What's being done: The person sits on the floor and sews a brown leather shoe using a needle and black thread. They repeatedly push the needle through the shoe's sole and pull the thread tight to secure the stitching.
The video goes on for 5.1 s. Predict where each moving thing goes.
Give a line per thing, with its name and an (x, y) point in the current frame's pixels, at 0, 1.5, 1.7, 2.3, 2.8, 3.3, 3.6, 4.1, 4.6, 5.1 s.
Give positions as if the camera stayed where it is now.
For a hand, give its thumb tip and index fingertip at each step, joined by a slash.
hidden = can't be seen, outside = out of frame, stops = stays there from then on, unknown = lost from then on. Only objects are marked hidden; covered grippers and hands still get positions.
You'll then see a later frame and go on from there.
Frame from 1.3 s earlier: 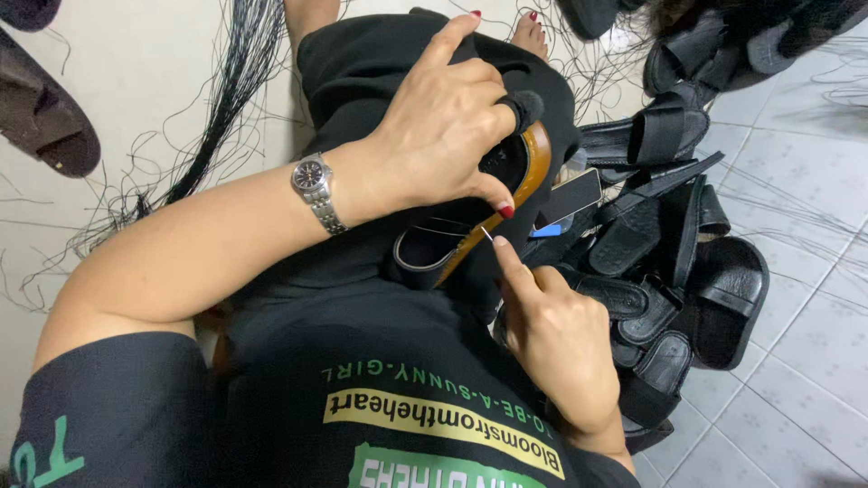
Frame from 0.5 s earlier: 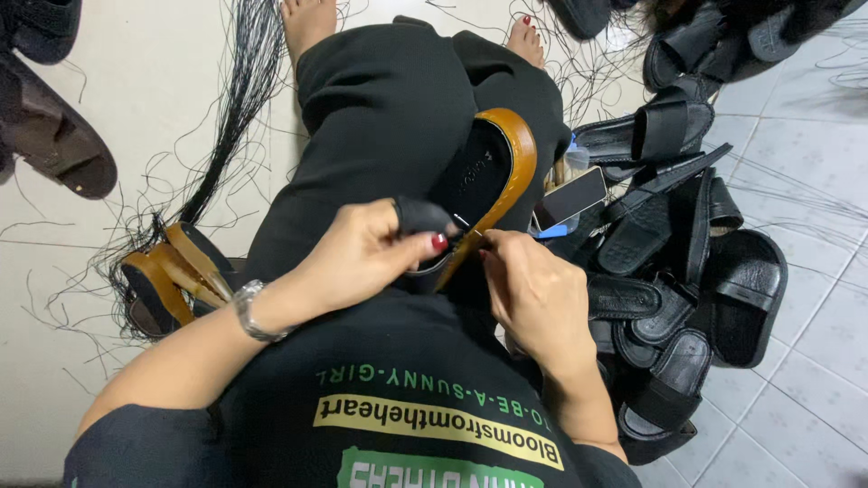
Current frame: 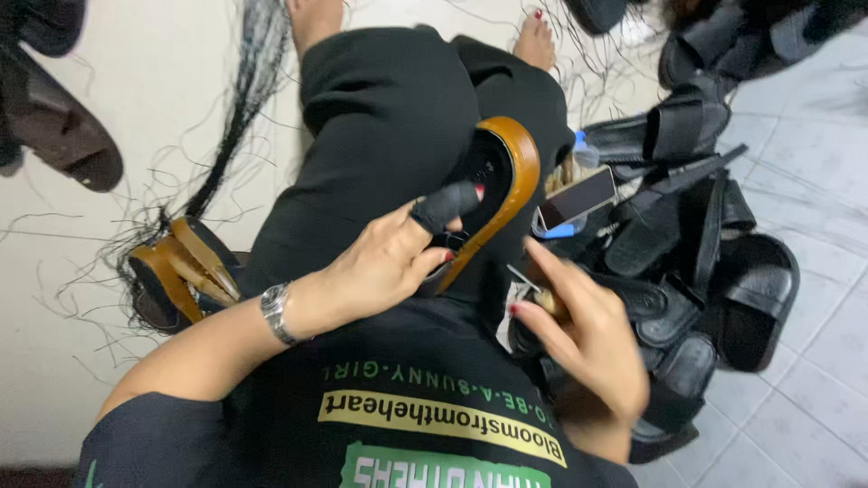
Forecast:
wooden-handled sewing awl: (544, 296) (804, 365) (707, 303) (514, 272) (520, 258) (546, 336) (525, 266) (528, 269) (521, 270) (520, 260)
black sewing thread: (481, 258) (445, 224) (447, 228) (462, 246) (469, 228) (357, 185) (412, 215) (444, 226) (442, 222) (454, 226)
right hand: (529, 301)/(523, 257) (865, 369)/(856, 382) (709, 295)/(716, 262) (474, 251)/(477, 255) (477, 236)/(479, 243) (527, 349)/(507, 316) (519, 276)/(493, 236) (522, 294)/(494, 231) (508, 282)/(497, 237) (499, 275)/(495, 236)

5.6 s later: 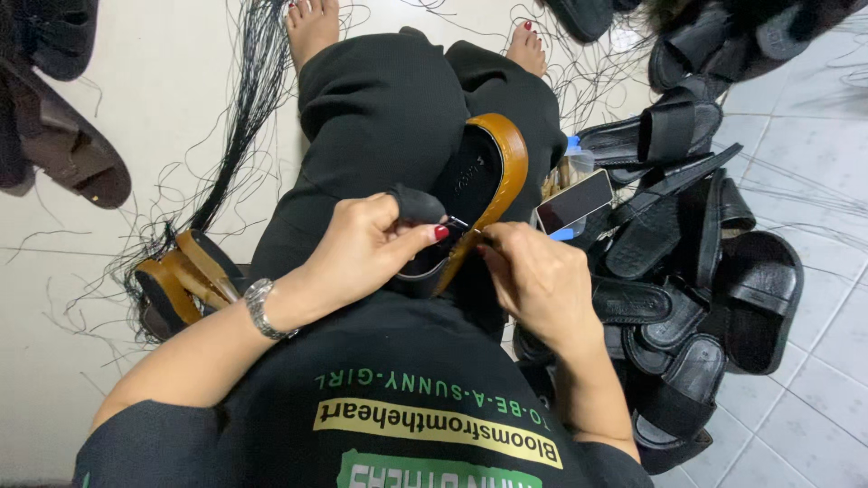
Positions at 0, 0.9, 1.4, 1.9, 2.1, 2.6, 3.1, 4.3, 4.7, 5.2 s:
wooden-handled sewing awl: (511, 253) (539, 275) (558, 264) (743, 300) (771, 340) (512, 259) (472, 357) (525, 251) (518, 255) (504, 245)
black sewing thread: (452, 225) (476, 244) (480, 242) (445, 218) (442, 219) (468, 227) (442, 291) (433, 217) stops
left hand: (435, 235)/(437, 214) (454, 234)/(465, 199) (449, 239)/(445, 226) (178, 83)/(110, 98) (194, 114)/(173, 71) (460, 192)/(443, 218) (439, 232)/(453, 255) (488, 195)/(453, 131) (499, 197)/(457, 132) (497, 197)/(462, 125)
right hand: (483, 248)/(483, 232) (484, 271)/(492, 275) (515, 252)/(527, 270) (804, 316)/(795, 313) (824, 311)/(836, 328) (473, 237)/(476, 244) (445, 345)/(433, 342) (518, 266)/(490, 218) (506, 283)/(489, 218) (483, 248)/(476, 215)

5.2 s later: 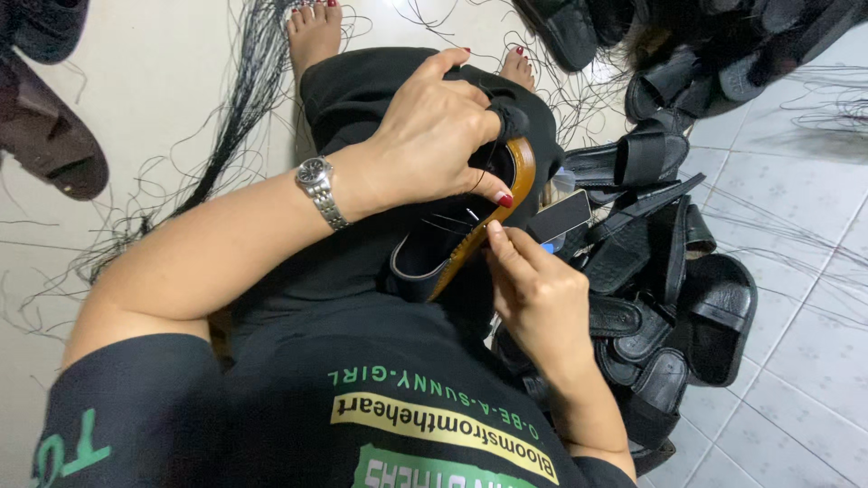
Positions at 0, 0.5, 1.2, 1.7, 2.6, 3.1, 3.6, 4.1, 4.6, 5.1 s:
wooden-handled sewing awl: (514, 253) (512, 261) (515, 270) (511, 268) (553, 299) (545, 278) (554, 269) (738, 352) (521, 271) (517, 262)
black sewing thread: (448, 222) (427, 226) (461, 253) (468, 253) (496, 256) (499, 259) (489, 254) (458, 229) (467, 267) (476, 232)
left hand: (506, 209)/(476, 140) (372, 231)/(342, 226) (448, 267)/(408, 266) (443, 276)/(460, 269) (462, 244)/(472, 221) (488, 249)/(486, 228) (455, 247)/(455, 229) (131, 56)/outside (440, 268)/(386, 274) (470, 186)/(483, 205)
right hand: (492, 256)/(489, 224) (500, 272)/(501, 242) (500, 276)/(501, 247) (505, 270)/(503, 247) (543, 299)/(534, 258) (505, 280)/(505, 279) (524, 266)/(516, 271) (813, 373)/(790, 379) (483, 260)/(501, 247) (481, 239)/(485, 245)

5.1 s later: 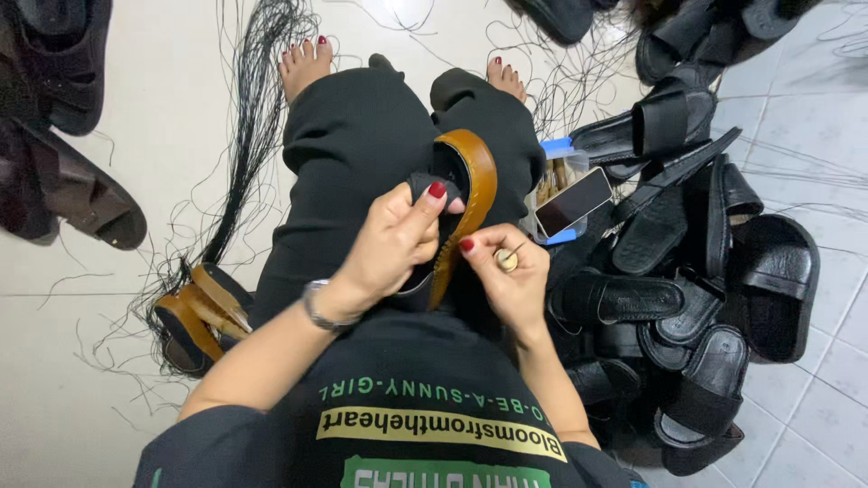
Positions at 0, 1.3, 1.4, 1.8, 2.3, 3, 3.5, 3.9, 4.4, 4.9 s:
wooden-handled sewing awl: (506, 258) (523, 262) (515, 258) (510, 260) (521, 281) (500, 265) (563, 303) (541, 280) (540, 277) (794, 308)
black sewing thread: (454, 233) (432, 236) (429, 232) (427, 231) (428, 233) (438, 247) (485, 255) (473, 258) (467, 251) (449, 238)
left hand: (438, 188)/(456, 205) (474, 217)/(428, 182) (478, 211)/(429, 180) (480, 208)/(439, 175) (110, 211)/(108, 207) (419, 274)/(441, 251) (439, 262)/(446, 230) (453, 248)/(458, 209) (431, 258)/(430, 243) (95, 128)/(66, 150)
right hand: (462, 239)/(467, 245) (523, 288)/(485, 230) (507, 288)/(478, 223) (496, 272)/(478, 231) (687, 297)/(622, 311) (481, 260)/(475, 239) (562, 319)/(537, 269) (490, 284)/(499, 287) (502, 274)/(499, 280) (845, 283)/(864, 294)

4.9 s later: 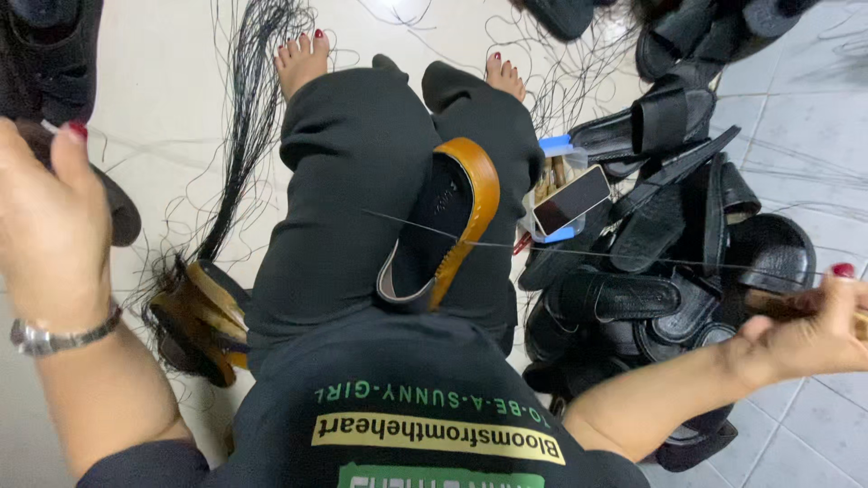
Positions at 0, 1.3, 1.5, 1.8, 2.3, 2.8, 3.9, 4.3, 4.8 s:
brown-soled sandal: (445, 224) (445, 224) (445, 224) (445, 224) (443, 220) (454, 222) (459, 227) (463, 226) (457, 217)
wooden-handled sewing awl: (793, 306) (541, 321) (525, 254) (529, 253) (512, 254) (511, 258) (542, 291) (548, 274) (544, 274)
black sewing thread: (448, 236) (419, 226) (414, 223) (427, 228) (425, 225) (446, 231) (475, 258) (484, 256) (455, 236)
left hand: (86, 123)/(56, 145) (114, 146)/(154, 144) (83, 121)/(42, 139) (415, 191)/(365, 172) (467, 202)/(410, 170) (450, 231)/(389, 224) (453, 253)/(455, 217) (465, 244)/(468, 208) (426, 248)/(425, 233)
right hand: (845, 281)/(863, 292) (515, 331)/(489, 297) (515, 267)/(490, 230) (515, 271)/(485, 225) (500, 274)/(478, 220) (483, 262)/(482, 226) (495, 281)/(500, 254) (499, 271)/(515, 282) (509, 266)/(494, 266)

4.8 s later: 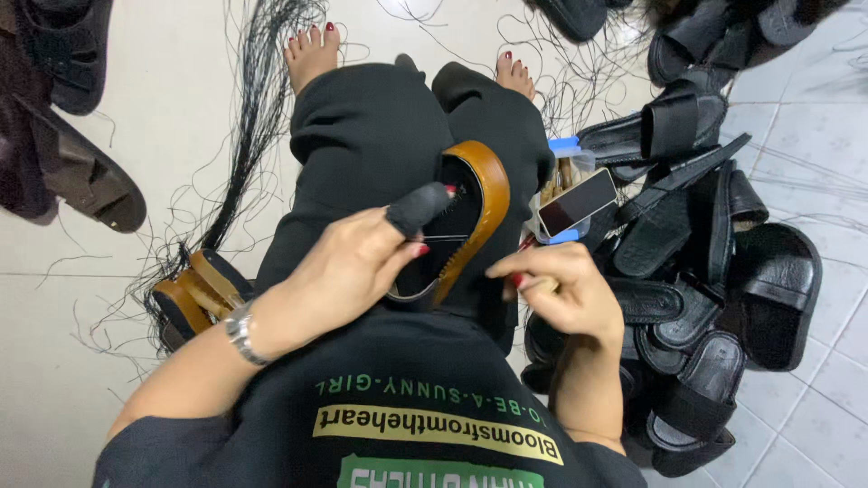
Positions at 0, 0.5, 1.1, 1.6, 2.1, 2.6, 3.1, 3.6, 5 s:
wooden-handled sewing awl: (542, 282) (788, 339) (514, 266) (517, 266) (540, 291) (536, 253) (508, 246) (519, 261) (548, 277)
black sewing thread: (454, 241) (435, 231) (464, 245) (462, 231) (404, 216) (436, 232) (426, 221) (429, 231) (486, 258)
left hand: (426, 252)/(426, 238) (108, 115)/(75, 133) (449, 229)/(423, 253) (443, 192)/(454, 215) (101, 110)/(117, 125) (463, 205)/(401, 180) (475, 193)/(417, 165) (233, 193)/(227, 191) (464, 248)/(471, 213)
right hand: (508, 273)/(493, 273) (859, 340)/(847, 354) (467, 249)/(471, 256) (466, 258)/(467, 263) (525, 300)/(507, 255) (522, 270)/(493, 224) (500, 265)/(477, 217) (503, 256)/(502, 235) (488, 282)/(497, 278)

